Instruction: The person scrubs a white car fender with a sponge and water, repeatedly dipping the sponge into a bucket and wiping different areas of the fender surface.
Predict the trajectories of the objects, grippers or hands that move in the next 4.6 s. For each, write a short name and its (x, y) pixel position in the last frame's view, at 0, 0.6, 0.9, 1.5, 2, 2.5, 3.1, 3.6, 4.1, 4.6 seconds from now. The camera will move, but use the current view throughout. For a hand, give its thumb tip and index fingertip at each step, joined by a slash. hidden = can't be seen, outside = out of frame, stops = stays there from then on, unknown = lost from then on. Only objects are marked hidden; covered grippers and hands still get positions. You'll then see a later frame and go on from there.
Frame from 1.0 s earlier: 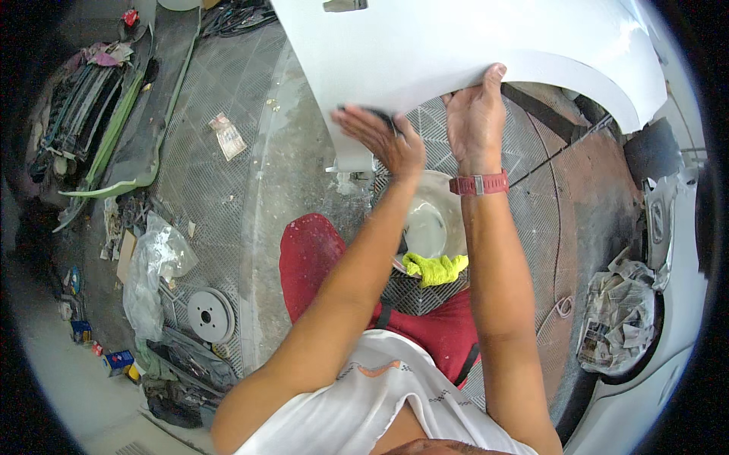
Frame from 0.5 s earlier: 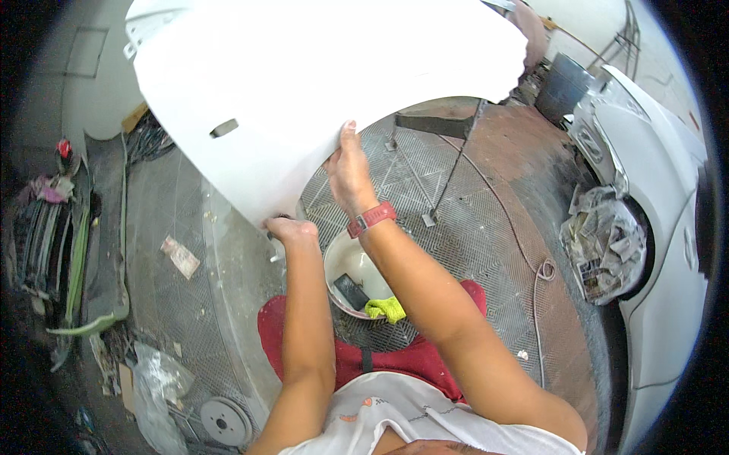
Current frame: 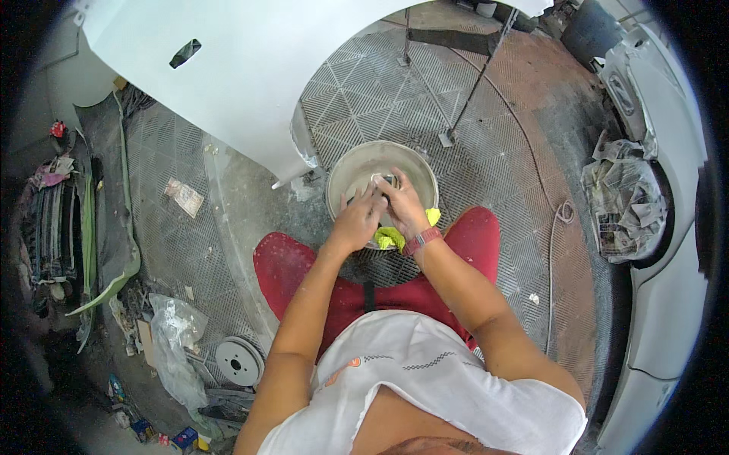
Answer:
dark sanding sponge: (382, 187) (375, 224) (375, 220) (386, 154) outside outside outside outside outside outside
left hand: (383, 203)/(375, 186) (380, 219)/(374, 214) (380, 218)/(373, 215) (353, 182)/(349, 179) (239, 149)/(234, 147) (217, 146)/(235, 130) (212, 150)/(223, 136) (215, 149)/(228, 134) (226, 143)/(240, 133) (231, 144)/(245, 133)
right hand: (379, 177)/(386, 169) (385, 194)/(376, 196) (372, 178)/(366, 182) (394, 156)/(379, 141) outside outside outside outside outside unknown

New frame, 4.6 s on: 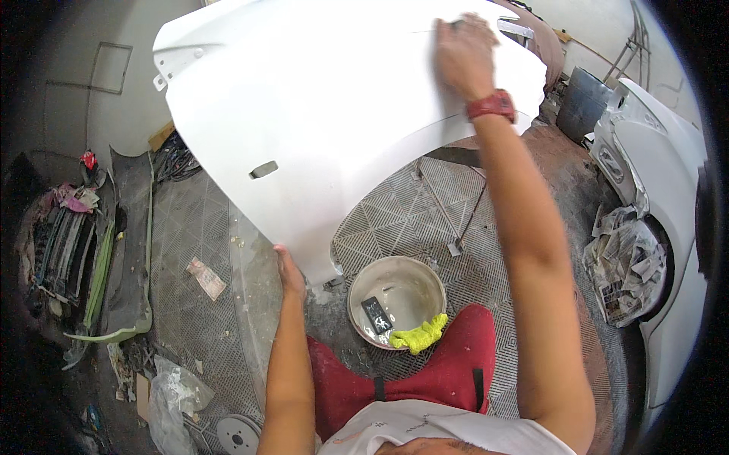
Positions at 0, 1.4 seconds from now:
dark sanding sponge: (462, 31) (368, 63)
left hand: (270, 247)/(279, 238) (171, 184)/(188, 209)
right hand: (432, 25)/(454, 10) (381, 81)/(352, 61)

